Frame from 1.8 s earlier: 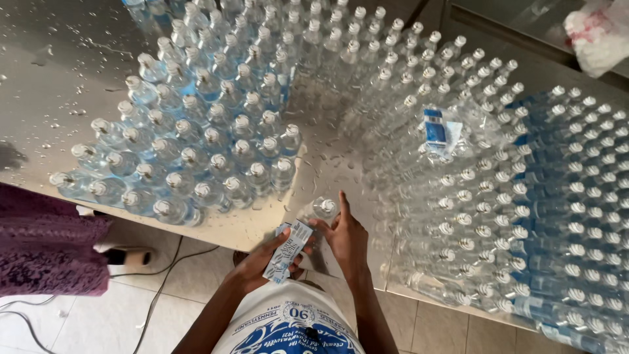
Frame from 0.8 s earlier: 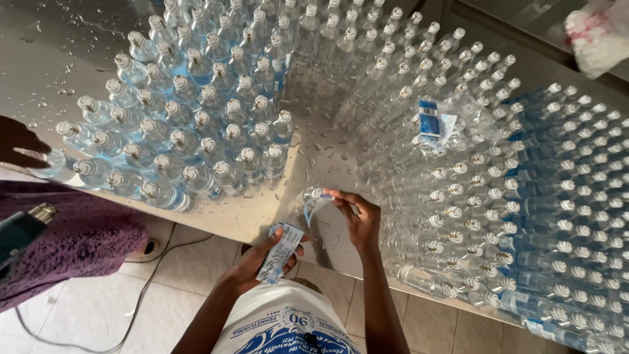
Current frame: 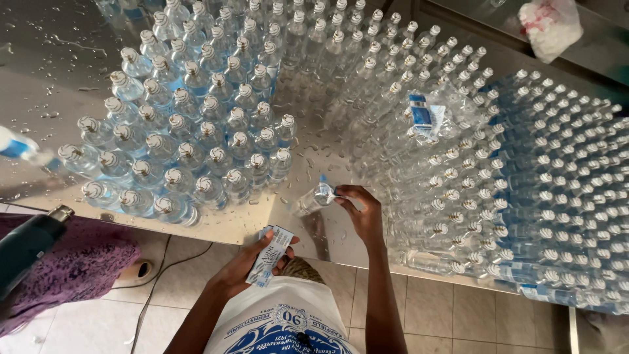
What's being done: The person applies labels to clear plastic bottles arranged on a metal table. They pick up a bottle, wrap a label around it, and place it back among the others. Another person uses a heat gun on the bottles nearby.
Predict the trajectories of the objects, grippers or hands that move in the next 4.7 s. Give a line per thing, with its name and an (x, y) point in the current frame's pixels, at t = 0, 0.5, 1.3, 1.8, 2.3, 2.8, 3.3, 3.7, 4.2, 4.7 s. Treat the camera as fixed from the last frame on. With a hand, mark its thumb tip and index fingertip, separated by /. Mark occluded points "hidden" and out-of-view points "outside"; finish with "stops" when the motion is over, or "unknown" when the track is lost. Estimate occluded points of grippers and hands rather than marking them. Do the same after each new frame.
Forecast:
stack of blue and white labels: (269, 256) (273, 255) (299, 285) (282, 280) (254, 277) (289, 257) (313, 255) (313, 260) (315, 269) (299, 267)
clear plastic bottle with white cap: (313, 200) (313, 200) (319, 197) (312, 198) (259, 193) stops
clear plastic bottle with white cap: hidden hidden hidden hidden hidden hidden (369, 229) (333, 218) (333, 218) (304, 209)
blue and white label sleeve: (324, 191) (333, 187) (323, 199) (309, 204) (260, 199) stops
left hand: (270, 235)/(297, 241) (271, 233)/(297, 235) (290, 268)/(312, 256) (275, 261)/(297, 252) (246, 256)/(273, 248) (287, 237)/(307, 240) (312, 238)/(332, 239) (312, 241)/(330, 242) (310, 246)/(331, 251) (293, 251)/(317, 251)
right hand: (336, 200)/(338, 192) (346, 202)/(346, 186) (322, 211)/(330, 182) (307, 216)/(313, 195) (252, 211)/(271, 183) (416, 228)/(451, 218) (361, 230)/(379, 214) (346, 218)/(347, 204) (324, 253)/(325, 238) (310, 220)/(310, 196)

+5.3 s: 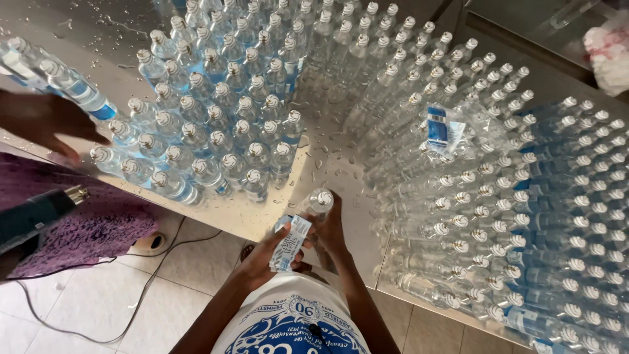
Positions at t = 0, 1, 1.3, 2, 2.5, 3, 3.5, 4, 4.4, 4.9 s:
stack of blue and white labels: (289, 243) (283, 251) (275, 250) (265, 254) (260, 253) (266, 249) (293, 249) (295, 254) (296, 259) (283, 252)
clear plastic bottle with white cap: (316, 204) (314, 204) (314, 204) (315, 203) (305, 196) (279, 182) stops
clear plastic bottle with white cap: hidden hidden hidden hidden hidden hidden (389, 225) (313, 213) stops
blue and white label sleeve: hidden (318, 201) (317, 199) (311, 205) (301, 200) (279, 191) stops
left hand: (288, 219)/(311, 238) (277, 230)/(307, 236) (269, 230)/(300, 235) (259, 233)/(289, 239) (253, 231)/(283, 237) (261, 228)/(290, 233) (291, 228)/(318, 237) (296, 228)/(318, 248) (299, 238)/(313, 261) (281, 229)/(304, 254)
right hand: (304, 214)/(328, 191) (329, 200)/(332, 191) (327, 214)/(330, 198) (303, 216)/(325, 188) (290, 213)/(309, 189) (353, 202)/(369, 193) (389, 236)/(401, 217) (305, 223)/(323, 192) (308, 245)/(311, 228) (322, 233)/(321, 224)

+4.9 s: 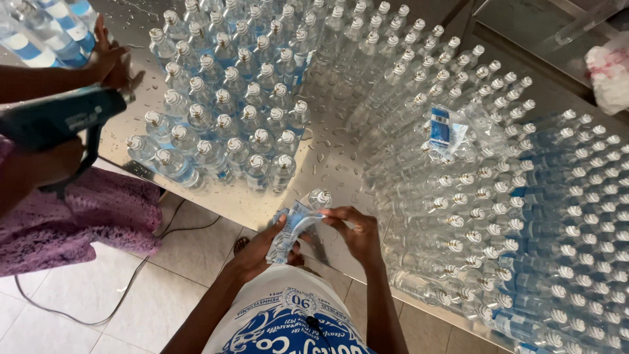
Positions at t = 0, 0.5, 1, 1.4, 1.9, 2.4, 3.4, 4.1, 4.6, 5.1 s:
stack of blue and white labels: (284, 237) (281, 231) (274, 232) (261, 234) (258, 231) (253, 231) (294, 233) (293, 248) (287, 241) (278, 237)
clear plastic bottle with white cap: (314, 202) (314, 202) (316, 200) (312, 202) (313, 199) (308, 139) stops
clear plastic bottle with white cap: hidden hidden hidden hidden hidden hidden (351, 204) (316, 206) stops
blue and white label sleeve: (306, 217) (317, 201) (316, 201) (308, 205) (308, 203) (305, 148) hidden hidden hidden hidden
blue and white label sleeve: hidden hidden hidden hidden hidden hidden hidden hidden (313, 221) (327, 208)
left hand: (284, 214)/(304, 240) (278, 210)/(300, 230) (268, 213)/(292, 231) (254, 217)/(279, 232) (251, 215)/(275, 225) (246, 218)/(271, 221) (291, 214)/(312, 234) (301, 236)/(307, 249) (290, 222)/(308, 239) (278, 221)/(298, 236)
right hand: (324, 220)/(323, 211) (332, 204)/(334, 195) (310, 213)/(342, 179) (297, 212)/(319, 189) (299, 213)/(328, 187) (297, 164)/(318, 143) (344, 210)/(375, 188) (312, 236)/(322, 213) (333, 219)/(331, 212) (335, 197)/(336, 190)

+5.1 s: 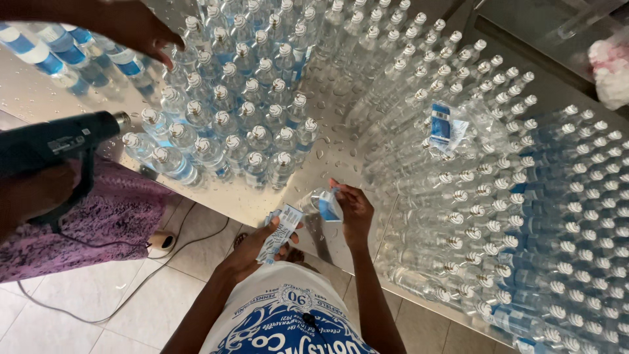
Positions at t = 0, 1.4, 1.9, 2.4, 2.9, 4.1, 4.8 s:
stack of blue and white labels: (279, 234) (264, 235) (244, 239) (223, 244) (274, 244) (288, 248) (278, 234)
clear plastic bottle with white cap: (314, 204) (313, 201) (280, 205) (222, 176) stops
blue and white label sleeve: (328, 205) (310, 204) (279, 209) hidden hidden hidden hidden
left hand: (278, 218)/(298, 233) (258, 220)/(281, 229) (238, 221)/(263, 230) (218, 228)/(242, 230) (273, 229)/(295, 239) (295, 229)/(312, 244) (277, 214)/(299, 232)
right hand: (336, 193)/(337, 187) (302, 216)/(317, 195) (267, 217)/(286, 195) (232, 205)/(246, 183) (416, 174)/(455, 176) (307, 235)/(313, 214) (334, 202)/(334, 193)

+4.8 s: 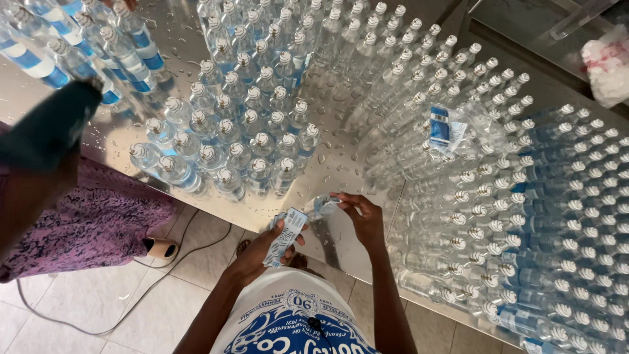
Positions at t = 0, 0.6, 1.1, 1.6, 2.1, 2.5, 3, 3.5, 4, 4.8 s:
stack of blue and white labels: (285, 237) (276, 239) (269, 245) (261, 247) (249, 251) (271, 248) (290, 242) (298, 247) (299, 252) (285, 241)
clear plastic bottle with white cap: (321, 206) (321, 207) (318, 207) (305, 206) (251, 197) stops
clear plastic bottle with white cap: hidden hidden hidden hidden hidden hidden (380, 213) (333, 204) stops
blue and white label sleeve: (325, 205) (325, 205) (314, 209) (301, 209) hidden hidden hidden hidden hidden hidden
left hand: (284, 217)/(305, 234) (271, 222)/(293, 236) (263, 228)/(287, 237) (255, 228)/(280, 241) (243, 237)/(268, 237) (266, 232)/(290, 236) (288, 228)/(311, 236) (300, 231)/(319, 238) (301, 234)/(319, 245) (284, 216)/(309, 239)
right hand: (339, 204)/(338, 195) (319, 216)/(343, 192) (310, 221)/(326, 197) (289, 221)/(308, 200) (252, 217)/(269, 192) (438, 212)/(452, 207) (381, 208)/(395, 199) (334, 214)/(345, 198) (316, 241)/(319, 219) (355, 195)/(357, 189)

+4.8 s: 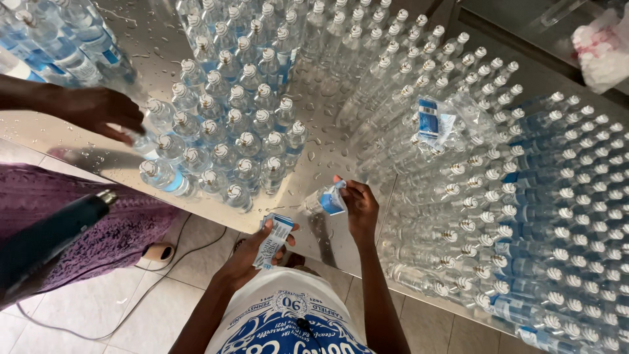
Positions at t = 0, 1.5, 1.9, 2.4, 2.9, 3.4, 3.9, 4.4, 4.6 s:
stack of blue and white labels: (272, 241) (262, 248) (259, 247) (261, 248) (278, 244) (288, 245) (290, 252) (280, 245) (277, 243)
clear plastic bottle with white cap: (320, 201) (321, 201) (316, 192) (296, 162) stops
clear plastic bottle with white cap: hidden hidden hidden hidden (402, 195) (318, 205) stops
blue and white label sleeve: (333, 199) (317, 203) (312, 195) hidden hidden hidden hidden hidden hidden
blue and white label sleeve: hidden hidden hidden hidden hidden hidden hidden (313, 218) (324, 204)
left hand: (270, 215)/(297, 238) (258, 227)/(285, 236) (255, 227)/(281, 234) (258, 230)/(282, 232) (277, 226)/(301, 231) (288, 220)/(311, 243) (294, 225)/(315, 242) (278, 218)/(303, 238) (273, 219)/(300, 233)
right hand: (344, 191)/(346, 184) (310, 213)/(329, 188) (301, 207)/(324, 185) (368, 189)/(379, 174) (402, 200)/(415, 187) (311, 212)/(328, 188) (302, 240)/(305, 225) (329, 217)/(325, 210) (339, 197)/(335, 190)

